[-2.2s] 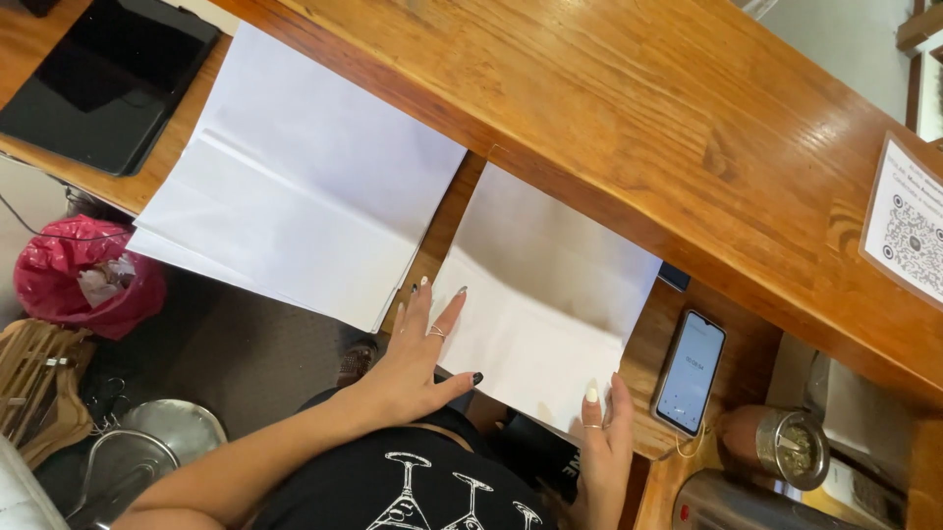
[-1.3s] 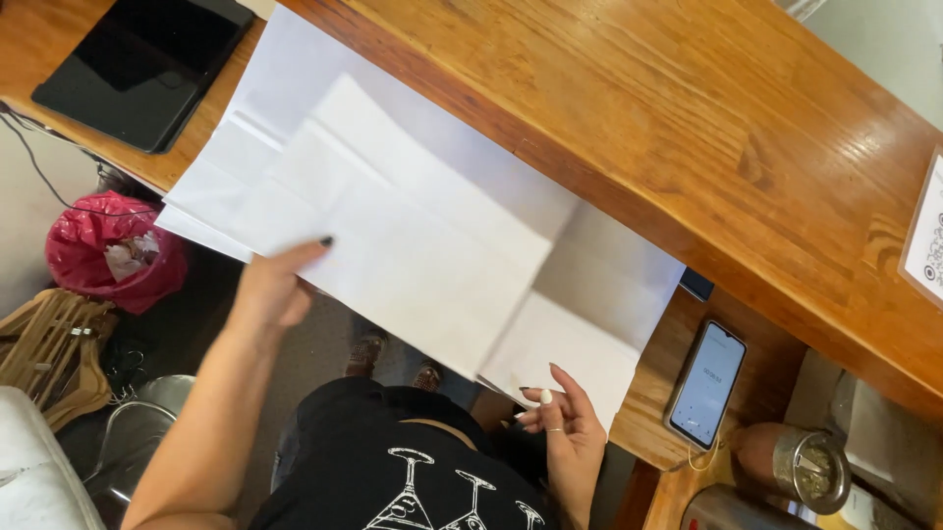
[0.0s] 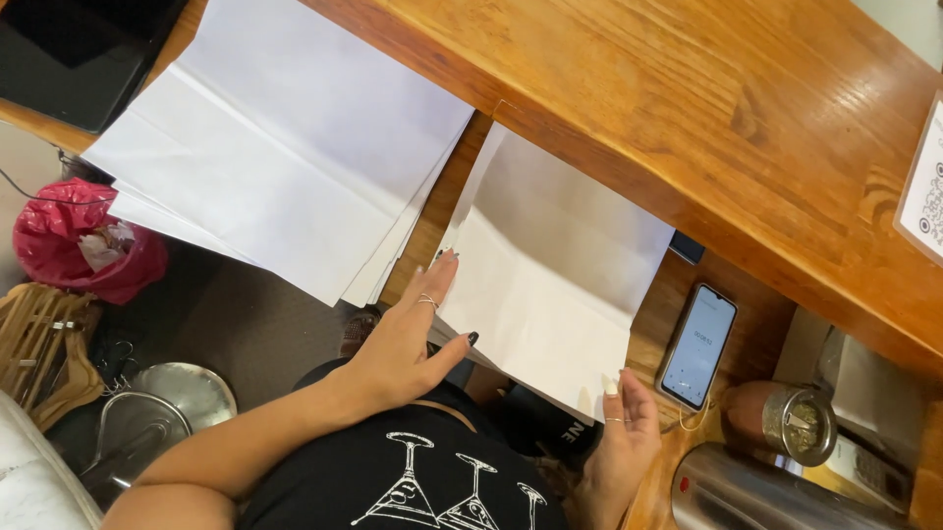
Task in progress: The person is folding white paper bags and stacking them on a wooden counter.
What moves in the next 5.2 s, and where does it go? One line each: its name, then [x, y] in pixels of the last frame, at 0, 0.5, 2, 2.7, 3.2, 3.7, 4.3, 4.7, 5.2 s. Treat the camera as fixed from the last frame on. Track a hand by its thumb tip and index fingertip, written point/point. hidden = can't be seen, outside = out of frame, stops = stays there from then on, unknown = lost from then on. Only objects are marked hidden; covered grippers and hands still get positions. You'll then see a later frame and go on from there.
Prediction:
white paper bag: [548, 272] [495, 294] [299, 156] hidden hidden hidden hidden hidden hidden
white paper bag: hidden [565, 224] [548, 273] [362, 221] [278, 161] [278, 161] [278, 161] [278, 161] hidden
white paper bag: hidden hidden hidden [581, 279] [581, 279] [540, 266] [550, 278] [469, 249] [294, 164]
left hand: [464, 338]/[452, 259] [450, 294]/[442, 255] [472, 360]/[467, 266] [272, 201]/[261, 188] [297, 198]/[193, 130] [470, 372]/[474, 291] [425, 304]/[437, 252] [322, 243]/[314, 211] [174, 163]/[101, 109]
right hand: [610, 388]/[624, 375] [561, 381]/[597, 348] [609, 381]/[659, 368] [535, 360]/[555, 331] [572, 366]/[617, 351] [597, 392]/[623, 365] [580, 395]/[612, 378] [527, 387]/[530, 372] [554, 377]/[588, 354]

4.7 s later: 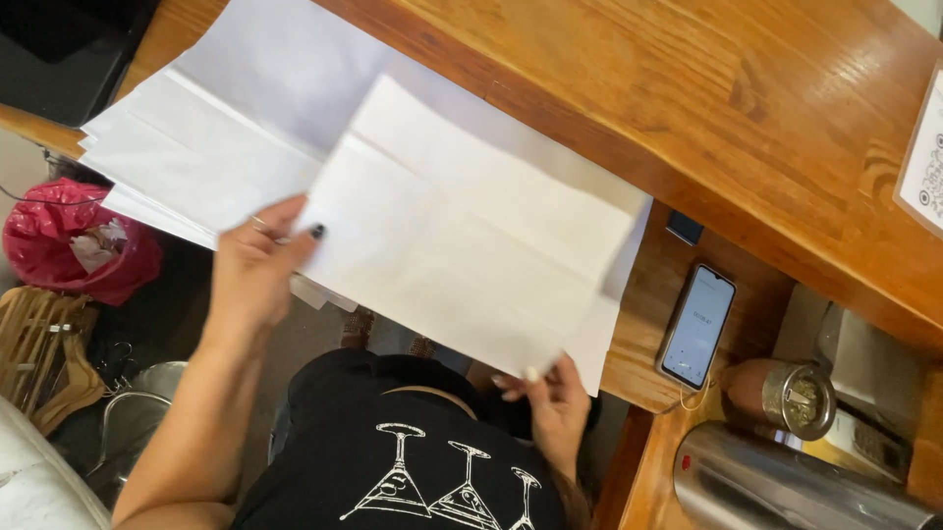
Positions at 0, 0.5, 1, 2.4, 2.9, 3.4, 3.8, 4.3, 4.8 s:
white paper bag: [469, 233] [286, 148] [286, 148] [286, 148] hidden hidden hidden hidden hidden
white paper bag: hidden [529, 247] [529, 247] [528, 266] [322, 152] [311, 140] [295, 141] stops
white paper bag: hidden hidden hidden hidden [540, 250] [540, 250] [540, 250] [547, 255] [545, 274]
left hand: [319, 231]/[309, 198] [163, 153]/[84, 97] [449, 353]/[442, 273] [428, 301]/[440, 250] [173, 164]/[159, 116] [166, 130]/[133, 116] [398, 299]/[422, 256] [481, 343]/[475, 267] [444, 295]/[453, 257]
right hand: [529, 371]/[532, 355] [557, 360]/[590, 336] [570, 365]/[605, 343] [594, 369]/[615, 348] [422, 260]/[440, 221] [404, 247]/[431, 210] [569, 321]/[607, 297] [593, 374]/[627, 356] [584, 381]/[600, 358]

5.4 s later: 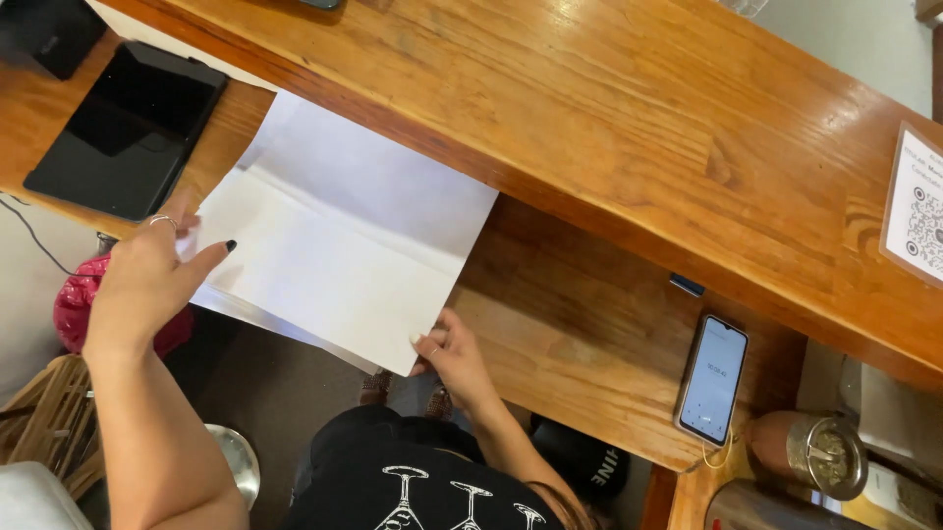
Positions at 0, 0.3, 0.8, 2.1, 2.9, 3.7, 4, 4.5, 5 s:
white paper bag: [324, 219] [324, 219] [324, 219] [324, 219] [324, 219] [324, 219] [324, 219] [563, 316] [556, 323]
white paper bag: [346, 236] [334, 232] [405, 262] [552, 317] [566, 315] [328, 213] [337, 220] stops
stack of white paper bags: [342, 238] [342, 238] [404, 263] [560, 321] stops
left hand: [220, 251]/[200, 220] [257, 183]/[229, 143] [331, 241]/[329, 184] [471, 404]/[486, 362] [491, 370]/[468, 304] [213, 246]/[193, 209] [237, 255]/[187, 217] [510, 397]/[488, 319] [454, 335]/[452, 278]
right hand: [413, 338]/[416, 318] [434, 315]/[450, 294] [504, 319]/[525, 287] [644, 400]/[650, 380] [636, 417]/[681, 395] [445, 358]/[451, 303] [599, 376]/[627, 345] [631, 418]/[672, 405] [645, 423]/[696, 408]

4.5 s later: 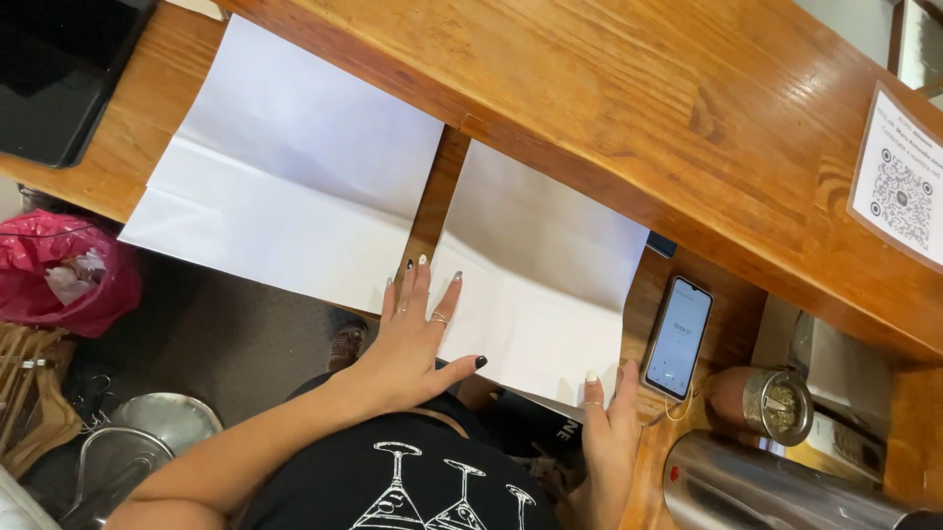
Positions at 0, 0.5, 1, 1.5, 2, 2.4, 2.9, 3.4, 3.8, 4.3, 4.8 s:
white paper bag: hidden hidden [530, 282] [530, 282] [530, 275] [529, 281] [327, 193] [293, 167] stops
white paper bag: [533, 277] [526, 283] [311, 167] [289, 166] [289, 166] [289, 166] hidden hidden hidden hidden hidden
left hand: [478, 359]/[456, 280] [421, 296]/[418, 237] [160, 203]/[147, 158] [215, 208]/[167, 159] [461, 374]/[455, 297] [444, 305]/[417, 244] [208, 228]/[178, 184] [201, 207]/[143, 165] [417, 317]/[397, 248] [451, 336]/[447, 276] [454, 316]/[446, 236]
right hand: [597, 376]/[636, 363] [610, 381]/[659, 365] [427, 278]/[454, 226] [472, 306]/[475, 274] [592, 389]/[626, 372] [602, 379]/[620, 362] [446, 299]/[468, 252] [380, 295]/[411, 239] [564, 332]/[606, 312] [605, 375]/[635, 361] [611, 386]/[641, 370]

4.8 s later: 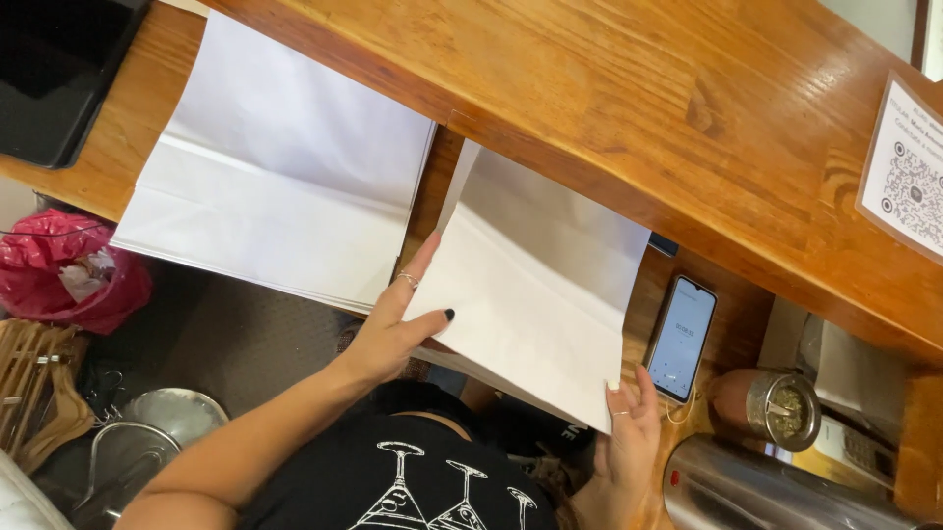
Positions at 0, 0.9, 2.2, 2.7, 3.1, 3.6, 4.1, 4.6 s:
white paper bag: hidden hidden hidden hidden hidden [487, 306] [487, 306] [519, 278]
white paper bag: hidden [555, 281] [526, 273] [533, 282] [526, 282] [337, 200] [275, 170] [275, 170]
white paper bag: [528, 291] [277, 200] [275, 171] [275, 171] [275, 171] hidden hidden hidden
left hand: [444, 316]/[437, 235] [132, 257]/[100, 195] [448, 389]/[445, 309] [469, 391]/[467, 304] [437, 295]/[416, 244] [225, 227]/[194, 197] [214, 219]/[151, 174] [453, 402]/[456, 317]
right hand: [609, 387]/[641, 371] [408, 297]/[435, 243] [573, 401]/[613, 378] [584, 406]/[619, 381] [584, 388]/[612, 360] [455, 307]/[481, 263] [423, 304]/[421, 270] [569, 402]/[607, 377]

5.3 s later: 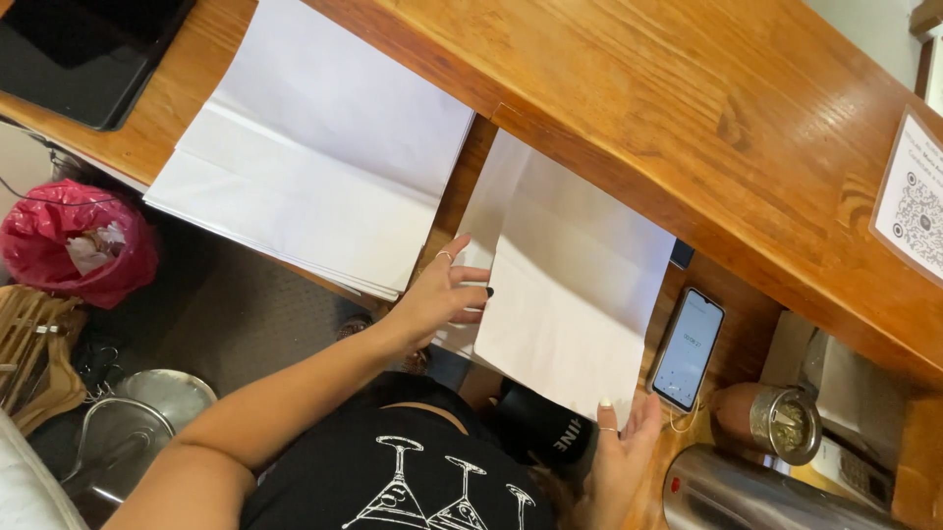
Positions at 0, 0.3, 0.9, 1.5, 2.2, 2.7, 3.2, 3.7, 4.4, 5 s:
white paper bag: [575, 287] [572, 298] [338, 207] [319, 149] [319, 149] [319, 149] [319, 149] hidden hidden hidden
white paper bag: hidden hidden [545, 278] [545, 278] [547, 271] [541, 276] [421, 208] [313, 141] [317, 154] [317, 154]
left hand: [490, 295]/[465, 237] [495, 299]/[519, 237] [226, 173]/[224, 124] [257, 155]/[200, 96] [464, 380]/[473, 309] [452, 297]/[436, 237] [316, 254]/[317, 208] [173, 179]/[175, 148] [354, 281]/[378, 250] [479, 362]/[482, 309]
right hand: [608, 406]/[656, 398] [629, 412]/[664, 405] [461, 262]/[476, 229] [462, 262]/[486, 221] [573, 400]/[611, 380] [583, 390]/[609, 373] [502, 313]/[528, 280] [423, 287]/[437, 241] [536, 331]/[558, 302] [582, 368]/[619, 352]

